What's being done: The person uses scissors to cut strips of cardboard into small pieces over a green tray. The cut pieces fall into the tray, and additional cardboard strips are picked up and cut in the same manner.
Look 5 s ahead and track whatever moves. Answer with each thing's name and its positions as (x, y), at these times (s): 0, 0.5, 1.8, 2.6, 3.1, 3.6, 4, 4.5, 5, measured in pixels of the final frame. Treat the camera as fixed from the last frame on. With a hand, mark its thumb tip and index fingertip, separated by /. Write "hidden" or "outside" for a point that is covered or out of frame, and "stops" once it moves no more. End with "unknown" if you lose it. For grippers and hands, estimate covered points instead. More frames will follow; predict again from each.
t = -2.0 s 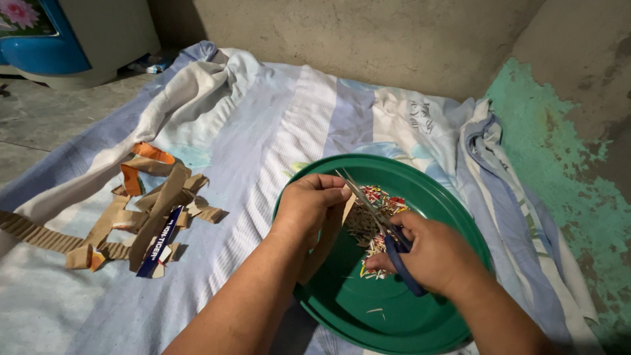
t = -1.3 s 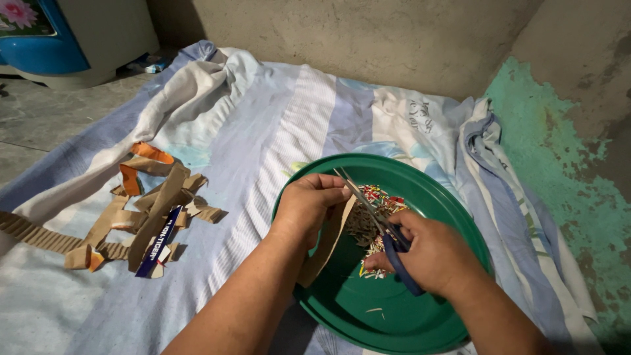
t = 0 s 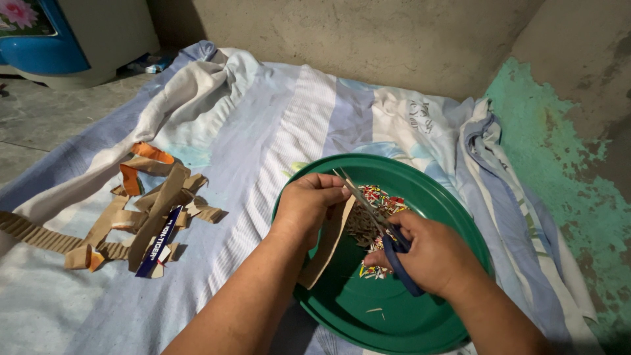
right hand: (364, 262)/(389, 224) (368, 254)/(390, 232) (372, 252)/(397, 227) (372, 249)/(394, 227) (369, 258)/(388, 221) (371, 252)/(393, 228) (371, 249)/(394, 225) (367, 261)/(393, 220) (368, 254)/(393, 223)

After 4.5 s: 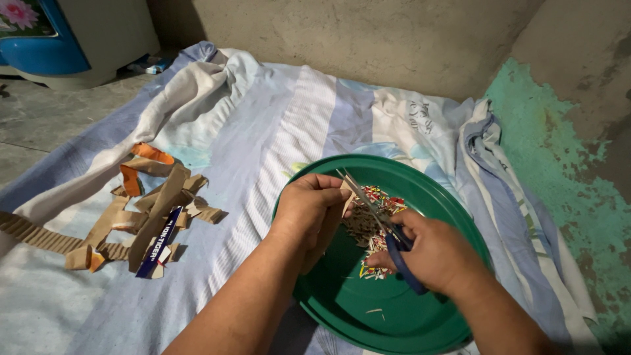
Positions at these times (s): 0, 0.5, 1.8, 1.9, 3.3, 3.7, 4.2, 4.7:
right hand: (367, 261)/(393, 220) (368, 254)/(393, 223) (365, 260)/(389, 221) (364, 259)/(389, 221) (374, 244)/(382, 225) (368, 257)/(389, 222) stops

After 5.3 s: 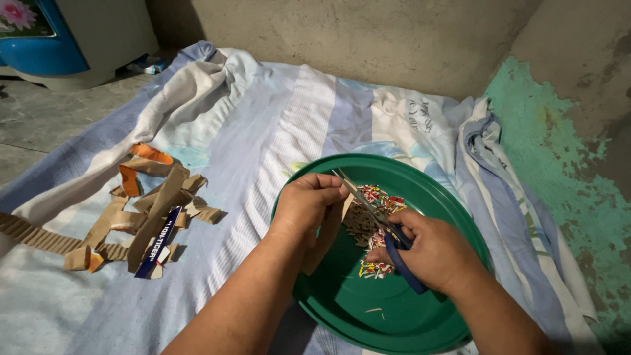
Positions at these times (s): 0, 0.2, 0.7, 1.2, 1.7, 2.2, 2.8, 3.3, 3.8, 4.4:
blue-handled scissors: (384, 226) (385, 226) (389, 222) (384, 227) (387, 223) (394, 217) (386, 224) (388, 223) (391, 220) (385, 225)
right hand: (367, 258)/(391, 220) (367, 255)/(393, 221) (371, 251)/(393, 226) (364, 259)/(389, 219) (368, 249)/(392, 225) (375, 243)/(398, 218) (368, 254)/(391, 218) (369, 248)/(393, 224) (372, 250)/(396, 223) (367, 254)/(392, 219)

